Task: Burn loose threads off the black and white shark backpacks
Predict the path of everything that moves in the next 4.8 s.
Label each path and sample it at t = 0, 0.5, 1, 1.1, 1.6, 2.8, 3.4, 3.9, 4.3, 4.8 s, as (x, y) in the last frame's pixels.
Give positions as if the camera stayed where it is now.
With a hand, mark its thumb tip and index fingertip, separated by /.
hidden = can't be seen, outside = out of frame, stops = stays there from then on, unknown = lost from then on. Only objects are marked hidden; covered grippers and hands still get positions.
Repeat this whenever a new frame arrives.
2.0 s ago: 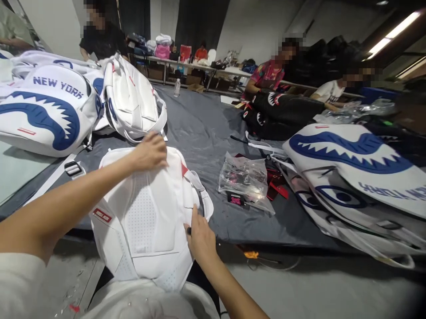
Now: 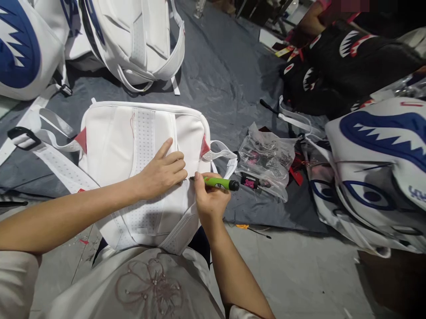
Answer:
white shark backpack: (145, 175) (158, 192) (156, 272) (154, 264) (156, 232) (158, 204) (162, 203) (164, 202) (164, 198) (161, 197)
green wand lighter: (218, 183) (218, 184) (268, 317) (221, 281) (174, 237) (185, 146) (185, 145) (208, 176) (186, 174) (184, 179)
left hand: (184, 174)/(178, 177) (184, 177)/(181, 168) (178, 236)/(158, 234) (168, 230)/(156, 222) (158, 170)/(179, 124) (168, 157)/(184, 126) (168, 155)/(188, 132) (169, 162)/(185, 130) (169, 155)/(181, 128) (168, 152)/(181, 129)
right hand: (196, 174)/(198, 179) (196, 178)/(197, 183) (210, 250)/(219, 270) (198, 249)/(191, 260) (166, 214)/(154, 211) (172, 164)/(180, 140) (177, 162)/(182, 139) (195, 173)/(196, 152) (182, 178)/(173, 174) (187, 181)/(174, 176)

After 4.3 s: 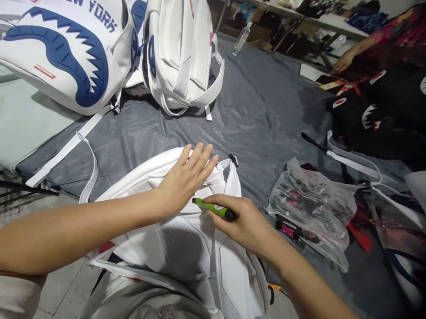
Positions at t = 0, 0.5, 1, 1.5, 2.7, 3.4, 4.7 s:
white shark backpack: (186, 230) (183, 228) (184, 235) (181, 245) (177, 246) (178, 248) (177, 257)
green wand lighter: (215, 209) (211, 214) (211, 217) (203, 209) (193, 205) (194, 204) (185, 211)
left hand: (197, 182)/(215, 158) (197, 180)/(214, 159) (189, 182)/(212, 156) (184, 180)/(210, 152) (176, 173)/(200, 146) (176, 175)/(200, 147) (154, 180)/(183, 147)
right hand: (210, 212)/(200, 205) (215, 217)/(201, 208) (215, 219)/(200, 207) (202, 212)/(190, 202) (206, 213)/(183, 200) (205, 211)/(184, 200) (183, 216)/(173, 202)

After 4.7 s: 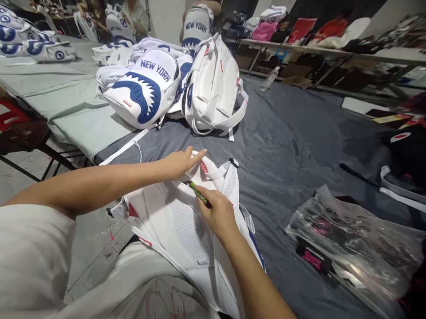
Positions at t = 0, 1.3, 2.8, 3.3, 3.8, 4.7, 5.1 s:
white shark backpack: (190, 230) (188, 217) (187, 203) (190, 206) (192, 207) (191, 203) (189, 201)
green wand lighter: (200, 195) (201, 153) (195, 145) (196, 147) (196, 148) (200, 179) (191, 179)
left hand: (181, 171)/(205, 151) (181, 171)/(196, 147) (175, 171)/(176, 169) (178, 165)/(178, 149) (180, 168)/(184, 147) stops
right hand: (199, 198)/(193, 187) (189, 171)/(195, 150) (187, 165)/(190, 147) (188, 165)/(191, 147) (192, 162)/(192, 146) (202, 181)/(195, 176) (191, 181)/(187, 174)

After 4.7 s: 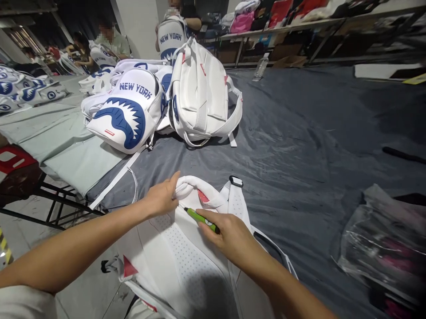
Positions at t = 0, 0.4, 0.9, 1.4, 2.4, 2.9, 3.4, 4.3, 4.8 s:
white shark backpack: (196, 253) (193, 250) (187, 249) (180, 256) (190, 252) (187, 256) (192, 272) (168, 313) (176, 287)
green wand lighter: (202, 220) (191, 216) (185, 212) (181, 211) (404, 296) (400, 309) outside outside (205, 208)
small black and pink tag: (401, 316) (401, 316) (401, 316) (401, 316) (401, 316) (401, 316) outside (207, 306) (191, 210)
left hand: (176, 200)/(179, 172) (176, 199)/(181, 173) (175, 200)/(181, 173) (173, 202)/(182, 172) (179, 196)/(176, 170) (180, 193)/(175, 171) (182, 197)/(174, 169) (178, 284)/(183, 283) (163, 223)/(152, 195)
right hand: (205, 223)/(195, 215) (192, 221)/(186, 208) (191, 223)/(184, 211) (190, 227)/(180, 212) (363, 302)/(354, 267) outside/(416, 308) outside (250, 308)/(229, 305) (212, 219)/(203, 217)

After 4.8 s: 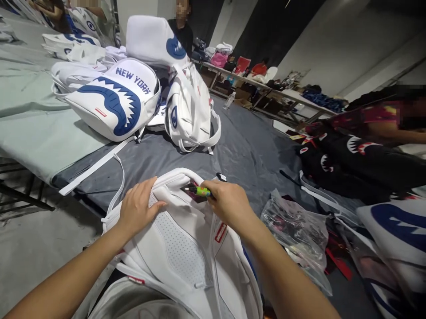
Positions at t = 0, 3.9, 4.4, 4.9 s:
white shark backpack: (183, 244) outside outside outside
white shark backpack: (193, 111) (193, 111) (196, 110) (196, 131)
green wand lighter: (202, 191) hidden hidden (324, 234)
left hand: (167, 201)/(158, 179) outside (216, 149)/(219, 141) (203, 159)/(201, 162)

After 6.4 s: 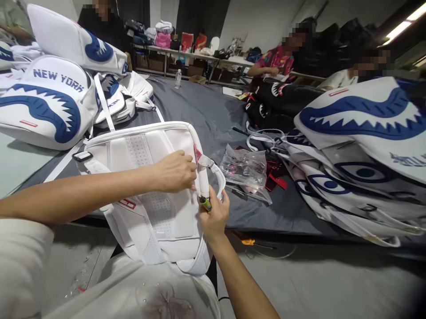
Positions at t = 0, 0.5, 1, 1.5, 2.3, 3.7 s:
white shark backpack: (152, 195) (159, 185) (160, 185) (162, 187) (161, 169) (156, 169)
green wand lighter: (206, 204) (203, 196) (206, 199) (216, 194) (218, 181) (214, 180)
left hand: (195, 184)/(183, 176) (195, 167)/(183, 161) (192, 174)/(181, 162) (190, 179)/(186, 171) (189, 179)/(188, 183) (189, 179)/(187, 183)
right hand: (206, 202)/(207, 184) (207, 200)/(207, 180) (209, 202)/(209, 185) (208, 192)/(216, 182) (206, 179)/(208, 178) (201, 177)/(201, 181)

